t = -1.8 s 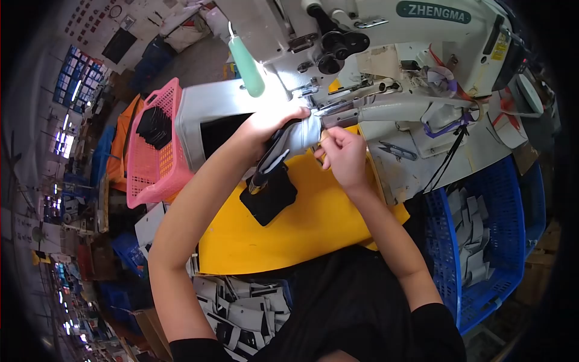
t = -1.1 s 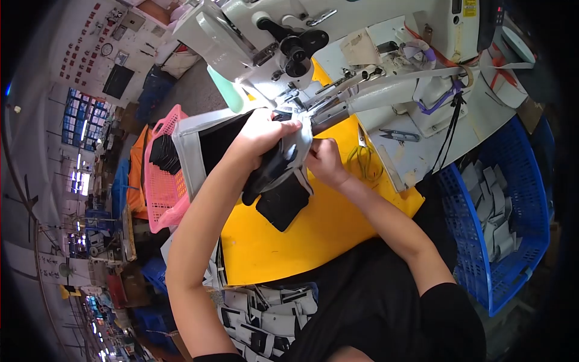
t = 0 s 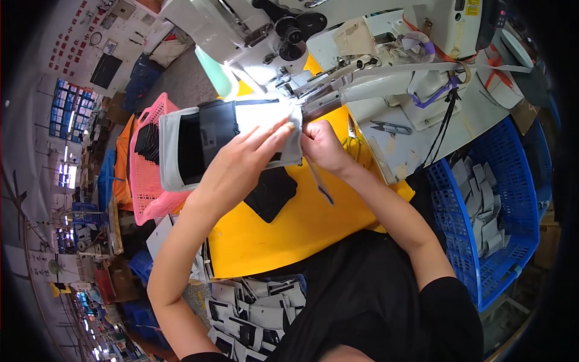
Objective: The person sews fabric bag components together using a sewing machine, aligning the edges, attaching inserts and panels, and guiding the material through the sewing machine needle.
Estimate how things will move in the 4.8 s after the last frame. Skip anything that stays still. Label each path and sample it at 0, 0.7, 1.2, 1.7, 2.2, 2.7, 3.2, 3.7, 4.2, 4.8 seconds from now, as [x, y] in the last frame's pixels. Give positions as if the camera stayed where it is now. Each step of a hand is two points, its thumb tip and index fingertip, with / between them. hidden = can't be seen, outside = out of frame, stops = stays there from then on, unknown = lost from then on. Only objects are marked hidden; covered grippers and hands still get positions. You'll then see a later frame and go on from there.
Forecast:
grey fabric bag with flap: [228, 140] [232, 150] [232, 147] [231, 144] [221, 139] [239, 136] [243, 135] [241, 130] [237, 126] [237, 135]
left hand: [264, 154]/[285, 127] [270, 136]/[295, 116] [284, 151]/[294, 129] [272, 141]/[279, 129] [277, 131]/[288, 112] [228, 126]/[230, 134] [207, 70]/[225, 69] [262, 137]/[260, 114] [258, 134]/[267, 111] [262, 138]/[274, 119]
right hand: [288, 134]/[291, 146] [329, 142]/[336, 144] [314, 131]/[318, 126] [308, 144]/[317, 137] [307, 124]/[310, 118] [303, 119]/[306, 115] [312, 140]/[314, 134] [300, 143]/[307, 134] [299, 114]/[305, 115] [306, 128]/[309, 127]

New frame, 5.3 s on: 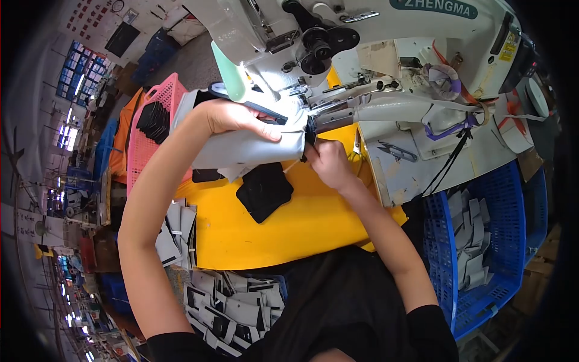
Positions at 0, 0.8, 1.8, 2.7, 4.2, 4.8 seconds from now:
grey fabric bag with flap: [244, 138] [245, 131] [253, 148] [253, 148] [283, 160] [275, 166]
left hand: [283, 140]/[291, 122] [314, 137]/[296, 119] [282, 124]/[271, 112] [274, 168]/[278, 162] [258, 143]/[301, 118] [277, 146]/[283, 130]
right hand: [304, 149]/[309, 148] [307, 148]/[307, 153] [312, 134]/[316, 156] [306, 146]/[319, 157] [324, 140]/[325, 134] [314, 148]/[320, 146]

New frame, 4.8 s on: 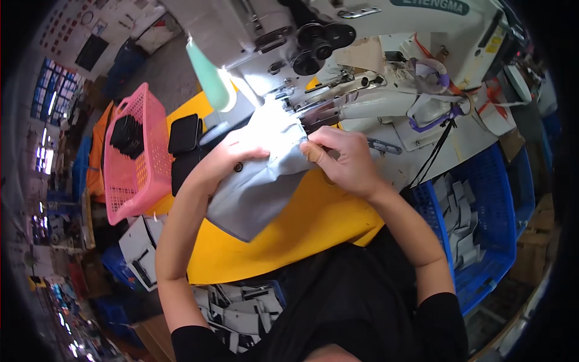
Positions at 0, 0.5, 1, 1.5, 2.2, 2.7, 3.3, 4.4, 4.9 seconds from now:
grey fabric bag with flap: [258, 172] [238, 157] [219, 136] [207, 126] [232, 153] [244, 158] [236, 143] [207, 157] [216, 177]
purple-handled hot cutting tool: [432, 76] [432, 76] [432, 76] [432, 76] [432, 76] [432, 76] [432, 76] [432, 76] [453, 87]
left hand: [261, 154]/[265, 135] [270, 163]/[276, 138] [258, 134]/[266, 120] [259, 134]/[269, 119] [244, 129]/[245, 119] [171, 175]/[162, 161] [244, 242]/[240, 234] [239, 162]/[251, 137] [230, 181]/[245, 151]
right hand: [302, 153]/[307, 150] [304, 146]/[307, 150] [287, 149]/[295, 141] [270, 143]/[277, 152] [286, 145]/[293, 169] [290, 128]/[298, 148] unknown

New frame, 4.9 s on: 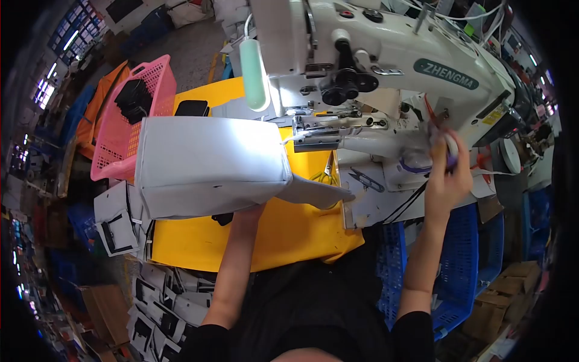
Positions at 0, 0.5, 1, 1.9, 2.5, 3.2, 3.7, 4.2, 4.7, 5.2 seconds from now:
grey fabric bag with flap: [213, 166] [211, 159] [210, 153] [214, 150] [215, 145] [225, 141] [232, 137] [231, 134] [233, 129] [235, 118]
purple-handled hot cutting tool: [443, 145] [321, 181] [351, 194] [443, 132] [428, 132] stops
right hand: [439, 140]/[450, 128] [317, 191]/[325, 174] [350, 201]/[357, 186] [442, 125]/[445, 117] [306, 153]/[302, 141] [326, 164]/[326, 157] [536, 96]/[530, 94] [528, 122]/[521, 111] [537, 107]/[531, 101] [530, 79]/[526, 83]

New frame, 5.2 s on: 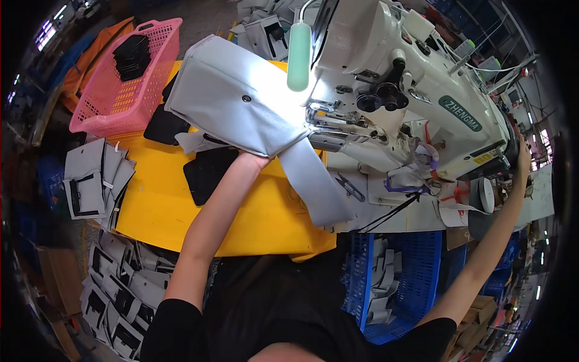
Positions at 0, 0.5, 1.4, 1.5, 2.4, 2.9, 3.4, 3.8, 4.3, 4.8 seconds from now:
grey fabric bag with flap: [237, 98] [239, 93] [237, 45] [248, 40] [229, 72] [150, 113] [147, 140] [141, 122] [191, 86] outside
left hand: [260, 114]/[275, 110] [257, 109]/[274, 106] [247, 54]/[266, 56] [269, 48]/[288, 53] [229, 109]/[235, 103] [177, 136]/[197, 113] [189, 149]/[195, 153] [150, 147]/[161, 135] [163, 62]/[157, 78] outside
right hand: [523, 135]/[518, 137] [499, 175]/[504, 170] [351, 106]/[354, 97] [316, 62]/[294, 65] [331, 119]/[347, 117] [337, 111]/[338, 111] [345, 194]/[343, 186] [339, 201]/[337, 197] stops

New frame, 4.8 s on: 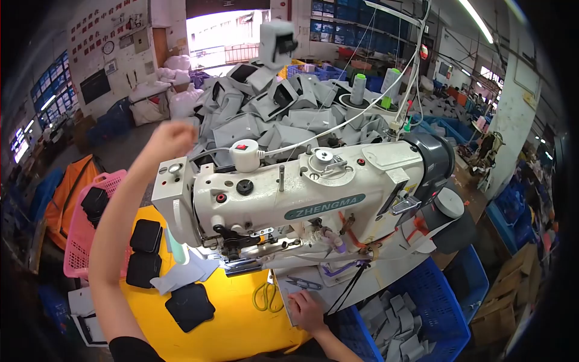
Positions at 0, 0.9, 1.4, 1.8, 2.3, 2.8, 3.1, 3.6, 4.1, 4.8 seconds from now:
grey fabric bag with flap: [199, 171] [199, 171] [199, 171] [199, 171] [199, 171] [199, 171] [199, 171] [188, 178] [178, 182] hidden
left hand: [188, 141]/[193, 133] [222, 271]/[218, 259] [221, 263]/[220, 258] [221, 254]/[219, 250] [222, 260]/[220, 253] [200, 272]/[200, 270] [195, 263]/[197, 261] stops
right hand: [292, 302]/[290, 298] [280, 302]/[273, 298] [277, 264]/[280, 255] [274, 262]/[280, 258] [289, 265]/[291, 260] [221, 307]/[219, 302] [176, 227]/[176, 222] [184, 180]/[193, 181] [166, 171]/[171, 164] [146, 255]/[150, 252]

